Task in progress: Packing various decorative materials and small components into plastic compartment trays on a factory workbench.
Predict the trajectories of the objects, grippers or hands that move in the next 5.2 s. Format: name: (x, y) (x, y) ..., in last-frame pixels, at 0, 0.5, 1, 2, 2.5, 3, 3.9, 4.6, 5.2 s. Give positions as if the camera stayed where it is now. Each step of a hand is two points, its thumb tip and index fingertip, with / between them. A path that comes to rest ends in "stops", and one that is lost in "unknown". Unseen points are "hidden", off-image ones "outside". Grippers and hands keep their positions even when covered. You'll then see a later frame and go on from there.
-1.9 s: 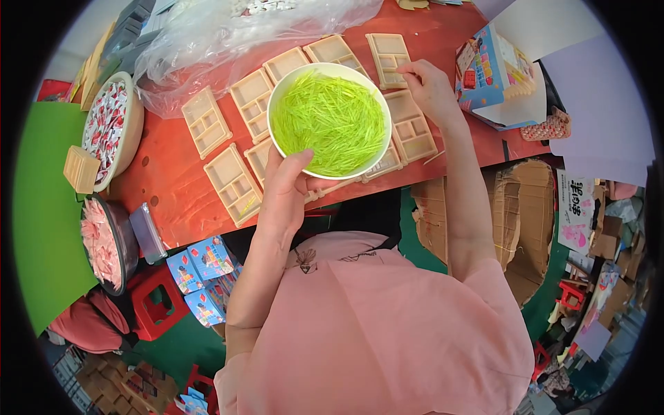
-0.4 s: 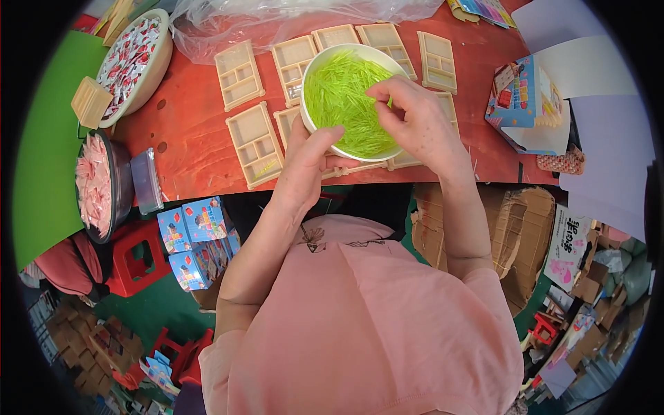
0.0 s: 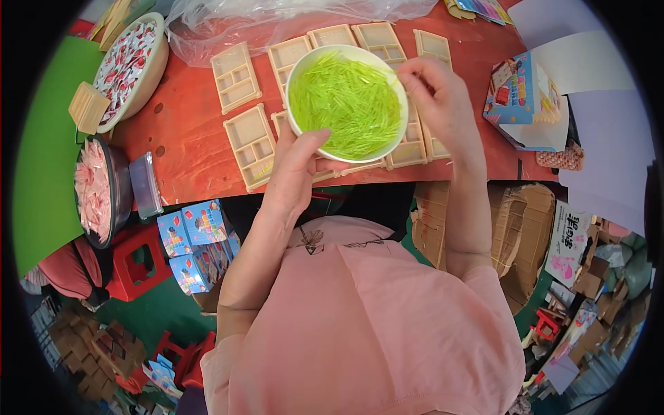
white bowl of green sticks: (347, 104) (319, 108) (312, 112) (304, 117) (274, 122) (280, 124) (249, 132) (231, 141) (216, 151)
left hand: (327, 130)/(321, 107) (296, 137)/(294, 113) (297, 141)/(294, 116) (285, 144)/(285, 123) (255, 153)/(258, 132) (266, 153)/(262, 127) (236, 163)/(241, 139) (222, 170)/(225, 145) (214, 180)/(216, 154)
right hand: (405, 77)/(404, 73) (401, 61)/(401, 57) (338, 121)/(345, 112) (336, 77)/(333, 75) (350, 68)/(349, 64) (313, 102)/(313, 98) (299, 51)/(296, 58) (250, 143)/(264, 126) (226, 143)/(230, 137)

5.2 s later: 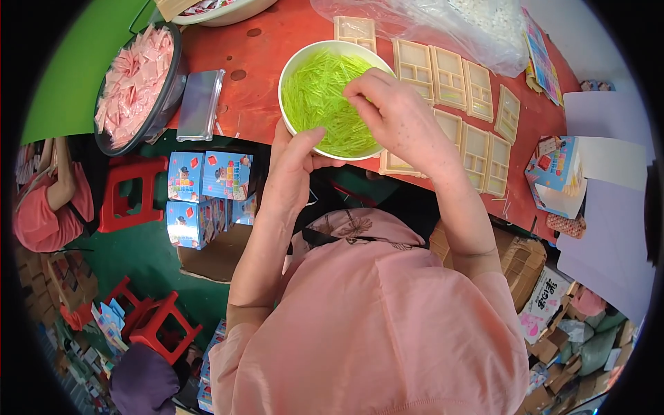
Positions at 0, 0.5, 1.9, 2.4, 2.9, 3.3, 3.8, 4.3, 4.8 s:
white bowl of green sticks: (337, 101) (276, 112) (295, 54) outside outside stops
bunch of pink packets: hidden hidden hidden hidden hidden hidden (130, 80) (282, 51) (329, 80)
left hand: (319, 127)/(317, 104) (251, 144)/(259, 124) (274, 79)/(280, 59) outside outside (179, 71)/(144, 69) (133, 64)/(128, 60) (282, 36)/(286, 29) (329, 69)/(334, 61)
right hand: (354, 98)/(357, 95) (369, 72)/(370, 70) (312, 72)/(309, 58) (360, 82)/(350, 70) (348, 112)/(335, 101) (324, 123)/(307, 114) (318, 125)/(304, 119) (330, 39)/(325, 15) (390, 117)/(391, 112)

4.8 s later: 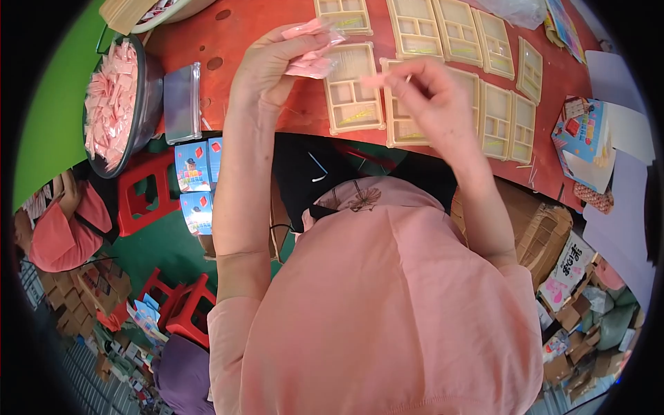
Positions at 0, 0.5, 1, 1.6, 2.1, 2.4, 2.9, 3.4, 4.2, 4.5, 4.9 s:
bunch of pink packets: (313, 49) (344, 77) (371, 79) (418, 101) (428, 110) (431, 105) (444, 97) (466, 117) (497, 126) (503, 136) (488, 114)
small pink packet: (373, 81) (355, 119) stops
small pink packet: hidden hidden (423, 116) (412, 136) stops
small pink packet: hidden hidden hidden hidden (466, 117) (449, 137) stops
small pink packet: hidden hidden hidden hidden hidden hidden (497, 129) (491, 146) stops
small pink packet: hidden hidden hidden hidden hidden hidden hidden hidden hidden (515, 131) (517, 149)
left hand: (311, 38)/(317, 27) (351, 65)/(350, 51) (388, 67)/(384, 55) (438, 95)/(437, 83) (450, 102)/(447, 89) (448, 90)/(446, 81) (457, 86)/(452, 77) (478, 105)/(476, 96) (507, 133)/(505, 115) (513, 141)/(513, 123) (499, 111)/(495, 97)
right hand: (391, 82)/(392, 76) (398, 75)/(402, 63) (434, 118)/(439, 119) (458, 95)/(463, 88) (493, 116)/(491, 110) (464, 129)/(465, 121) (508, 136)/(505, 128) (505, 134)/(505, 127) (511, 128)/(505, 124) (518, 126)/(515, 121) (526, 149)/(525, 149)

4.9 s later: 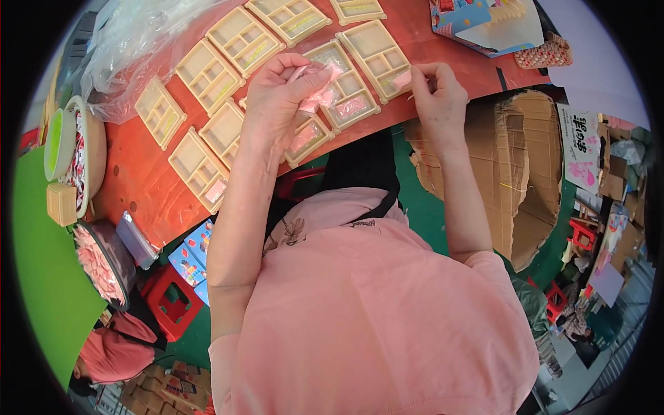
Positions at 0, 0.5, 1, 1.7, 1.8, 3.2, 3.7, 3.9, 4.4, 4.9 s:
bunch of pink packets: (316, 86) (316, 60) (304, 53) (278, 68) (274, 68) (191, 129) (180, 131) (175, 135) (156, 168) (191, 202)
small pink packet: hidden hidden (363, 7) hidden hidden (338, 15) stops
small pink packet: hidden hidden hidden (307, 18) (305, 22) (296, 28) stops
beige compartment tray: (225, 133) (225, 133) (225, 133) (225, 133) (225, 133) (225, 133) (225, 133) (225, 133) (225, 133) (247, 148)
left hand: (324, 73)/(311, 63) (324, 49)/(307, 48) (302, 39)/(284, 38) (271, 52)/(260, 50) (267, 52)/(256, 50) (184, 117)/(177, 114) (172, 121)/(167, 121) (164, 127)/(159, 127) (148, 163)/(148, 162) (193, 188)/(189, 183)
right hand: (411, 71)/(413, 71) (324, 83)/(330, 84) (375, 7)/(376, 8) (318, 12)/(318, 11) (314, 15)/(315, 13) (221, 80)/(234, 77) (187, 140)/(208, 125) (176, 138)/(189, 129) (170, 112)/(168, 104) (279, 192)/(249, 178)

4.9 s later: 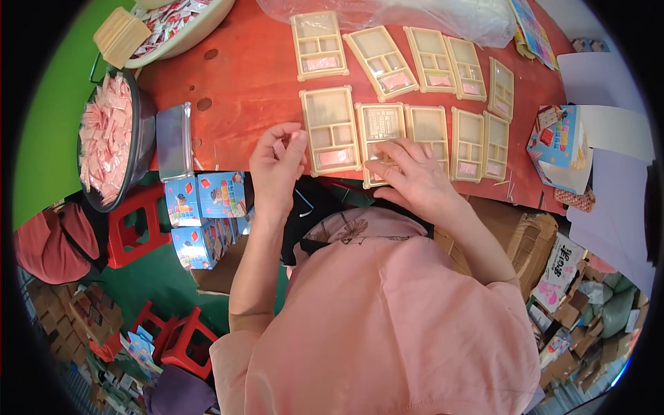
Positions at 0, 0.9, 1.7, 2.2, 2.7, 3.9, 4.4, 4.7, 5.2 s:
bunch of strawberry sachets: hidden hidden hidden (173, 8) (185, 0) (249, 71) (254, 77) (262, 77) (265, 80)
strawberry print sachet: hidden hidden hidden hidden hidden (325, 111) (329, 148) (332, 152) (332, 152)
beige compartment tray: (382, 140) (368, 140) stops
left hand: (302, 135)/(297, 126) (129, 36)/(134, 31) (196, 10)/(189, 3) (172, 10)/(171, 5) (175, 7)/outside (240, 72)/(232, 66) (241, 68)/(234, 64) (253, 75)/(249, 67) (254, 74)/(248, 69)
right hand: (383, 193)/(374, 166) (380, 107)/(375, 96) (383, 112)/(379, 99) (397, 114)/(393, 102) (384, 109)/(379, 97) (343, 111)/(342, 104) (358, 165)/(343, 153) (324, 96)/(312, 84) (340, 63)/(341, 63)

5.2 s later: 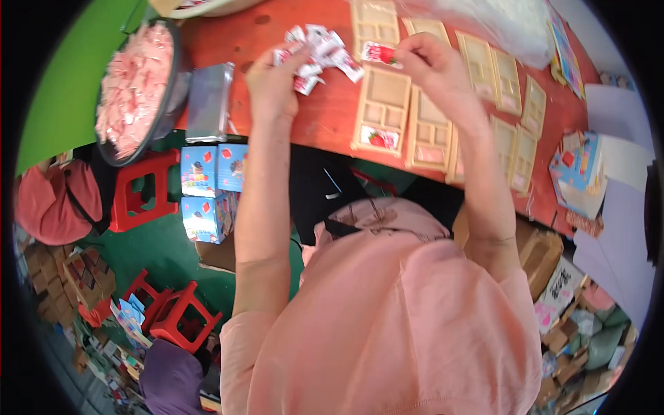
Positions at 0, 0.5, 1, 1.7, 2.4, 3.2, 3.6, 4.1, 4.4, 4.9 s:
bunch of strawberry sachets: (314, 56) (306, 50) (296, 50) (284, 47) (301, 41) (319, 54) (300, 44) (317, 51) (351, 59) (376, 57)
strawberry print sachet: (381, 53) (426, 152) stops
strawberry print sachet: (350, 68) (347, 66) (345, 66) (396, 103) (459, 168) (468, 172) stops
strawberry print sachet: hidden hidden hidden hidden hidden (425, 76) (500, 178) (504, 180) (507, 182) hidden
left hand: (305, 49)/(299, 43) (295, 45)/(286, 37) (288, 46)/(279, 40) (277, 45)/(271, 38) (292, 38)/(288, 29) (307, 49)/(310, 39) (291, 45)/(293, 37) (305, 47)/(308, 37) (346, 51)/(346, 44) (371, 53)/(370, 43)
right hand: (397, 54)/(397, 54) (440, 154)/(442, 150) (373, 85)/(376, 83) (407, 104)/(401, 93) (463, 169)/(467, 169) (431, 80)/(428, 78) (503, 176)/(498, 171) (495, 175)/(498, 174) (426, 90)/(420, 86) (475, 99)/(476, 105)

